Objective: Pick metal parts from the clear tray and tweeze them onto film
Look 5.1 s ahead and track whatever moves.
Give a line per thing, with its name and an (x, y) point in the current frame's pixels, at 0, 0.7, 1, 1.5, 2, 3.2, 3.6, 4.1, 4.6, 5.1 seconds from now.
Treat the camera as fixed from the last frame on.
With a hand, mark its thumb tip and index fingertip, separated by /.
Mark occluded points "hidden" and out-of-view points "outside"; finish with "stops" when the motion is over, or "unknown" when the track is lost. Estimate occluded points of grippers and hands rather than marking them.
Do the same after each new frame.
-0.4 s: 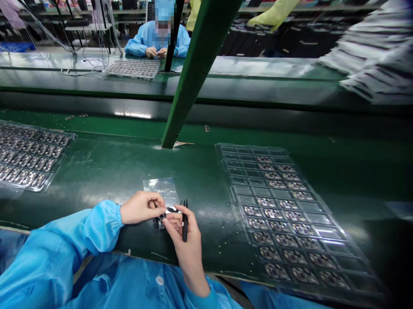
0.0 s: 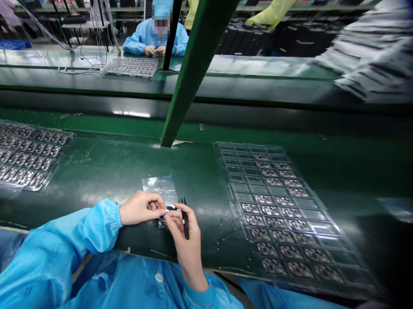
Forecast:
black tweezers: (185, 220) (202, 223) (187, 212) (183, 210) (191, 212) (189, 217) stops
small metal part: (161, 220) (152, 216) (153, 218) (152, 218) (153, 217) (157, 219) stops
left hand: (164, 211)/(162, 212) (156, 206)/(152, 209) (156, 210)/(153, 213) (154, 209)/(152, 213) (156, 209)/(153, 211) (162, 210)/(158, 214) (162, 210)/(158, 214) (162, 211)/(158, 214) (158, 214)/(158, 214) (158, 212)/(158, 213)
right hand: (167, 215)/(174, 206) (193, 216)/(186, 212) (171, 207)/(175, 210) (169, 205)/(176, 211) (179, 206)/(183, 212) (176, 211)/(180, 215) (176, 211)/(179, 215) stops

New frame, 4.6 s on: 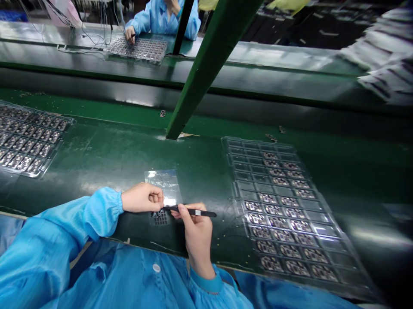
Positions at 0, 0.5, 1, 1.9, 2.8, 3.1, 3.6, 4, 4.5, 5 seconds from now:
small metal part: (159, 213) (159, 212) (163, 209) (166, 214) (168, 214) (166, 217) (167, 216) (168, 216) (175, 227) (164, 188)
left hand: (160, 207)/(160, 207) (160, 205)/(160, 206) (166, 201)/(163, 204) (163, 206)/(164, 206) (166, 204)/(166, 204) (166, 207)/(167, 206) (166, 205)/(167, 203) (166, 205)/(168, 203) (174, 212)/(174, 206) (163, 178)/(161, 175)
right hand: (179, 203)/(183, 208) (182, 203)/(184, 208) (185, 203)/(179, 198) (168, 206)/(176, 202) (170, 208)/(177, 201) (167, 210)/(172, 203) (169, 210)/(176, 200) (169, 209)/(175, 201) (176, 215)/(181, 201) (190, 200)/(180, 194)

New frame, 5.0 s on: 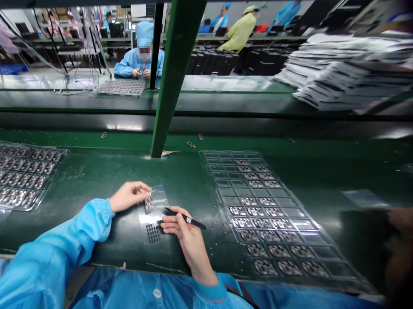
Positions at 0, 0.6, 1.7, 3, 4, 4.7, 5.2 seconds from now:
black tweezers: (185, 219) (175, 218) (177, 221) (179, 222) (174, 223) (176, 226) (180, 220)
small metal part: (148, 203) (156, 158) (102, 128) stops
small metal part: (237, 210) (237, 210) (237, 210) (178, 191) (155, 224) (155, 230) (143, 216)
left hand: (151, 195)/(150, 192) (173, 159)/(175, 158) (226, 209)/(239, 207) (180, 199)/(186, 192) (157, 216)/(157, 217) (158, 219)/(156, 224) (147, 207)/(144, 213)
right hand: (176, 212)/(169, 208) (169, 213)/(164, 210) (170, 217)/(167, 227) (173, 216)/(166, 207) (156, 225)/(164, 215) (158, 224)/(164, 217) (171, 215)/(166, 213)

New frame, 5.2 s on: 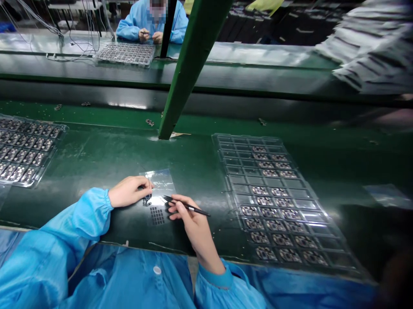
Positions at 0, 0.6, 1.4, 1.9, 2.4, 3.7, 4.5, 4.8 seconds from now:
black tweezers: (187, 206) (179, 204) (180, 204) (186, 209) stops
small metal part: (147, 200) (149, 211) (149, 211) (149, 210) (153, 211) stops
left hand: (152, 191)/(149, 197) (154, 201)/(152, 205) (154, 202)/(151, 205) (155, 200)/(151, 204) (158, 202)/(153, 207) (160, 205)/(155, 206) (157, 201)/(154, 205) (159, 201)/(156, 204)
right hand: (178, 201)/(172, 198) (164, 201)/(170, 206) (164, 200)/(170, 206) (176, 201)/(178, 207) (173, 202)/(175, 207) (173, 202)/(176, 206) (174, 202)/(176, 209) (177, 201)/(172, 195)

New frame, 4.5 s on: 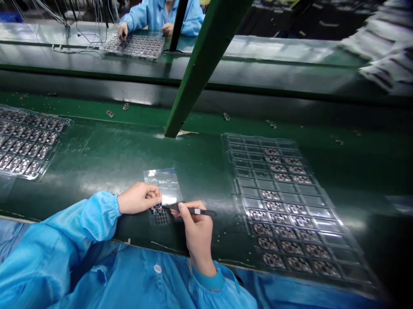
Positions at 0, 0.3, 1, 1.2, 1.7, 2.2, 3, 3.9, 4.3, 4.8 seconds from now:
black tweezers: (190, 210) (190, 210) (184, 207) (184, 208) (183, 208) (182, 210) (183, 205) (181, 207) (239, 240) (186, 213)
small metal part: (158, 209) (158, 209) (158, 213) (158, 215) (158, 215) (157, 215) (103, 100) stops
small metal part: (271, 195) (271, 195) (271, 195) (271, 195) (271, 195) (271, 195) (271, 195) (275, 185) (191, 190) (163, 208)
left hand: (161, 200)/(158, 204) (163, 200)/(159, 204) (162, 203)/(162, 206) (162, 205)/(162, 208) (162, 205)/(162, 207) (161, 206)/(161, 209) (132, 105)/(133, 104) (283, 177)/(274, 177) (209, 177)/(201, 178) (167, 183)/(171, 177)
right hand: (179, 202)/(181, 209) (182, 202)/(177, 195) (164, 207)/(170, 201) (164, 207)/(170, 202) (164, 208)/(169, 201) (164, 209)/(169, 202) (178, 199)/(173, 186) (175, 199)/(165, 198) (214, 222)/(219, 215) (164, 211)/(171, 205)

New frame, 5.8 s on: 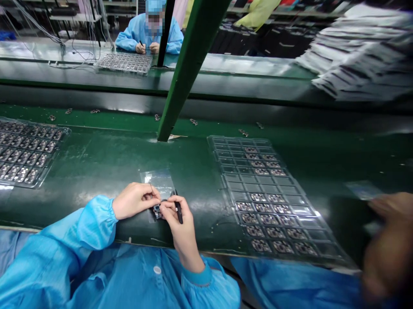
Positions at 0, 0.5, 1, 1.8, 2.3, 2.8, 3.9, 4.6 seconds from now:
black tweezers: (178, 208) (184, 209) (192, 206) (177, 199) (178, 200) (179, 201) (182, 202) (182, 202)
small metal part: (157, 211) (158, 211) (150, 202) (150, 208) (151, 209) (148, 206) (154, 211) (155, 210)
left hand: (159, 200)/(159, 202) (160, 201)/(161, 203) (153, 193)/(150, 196) (154, 198)/(152, 200) (153, 198)/(152, 200) (151, 197)/(149, 200) (158, 200)/(154, 203) (160, 202)/(155, 203)
right hand: (161, 205)/(168, 202) (163, 205)/(172, 203) (187, 197)/(175, 193) (162, 196)/(169, 202) (166, 195)/(172, 201) (165, 196)/(170, 202) (169, 197)/(174, 201) (170, 197)/(174, 202)

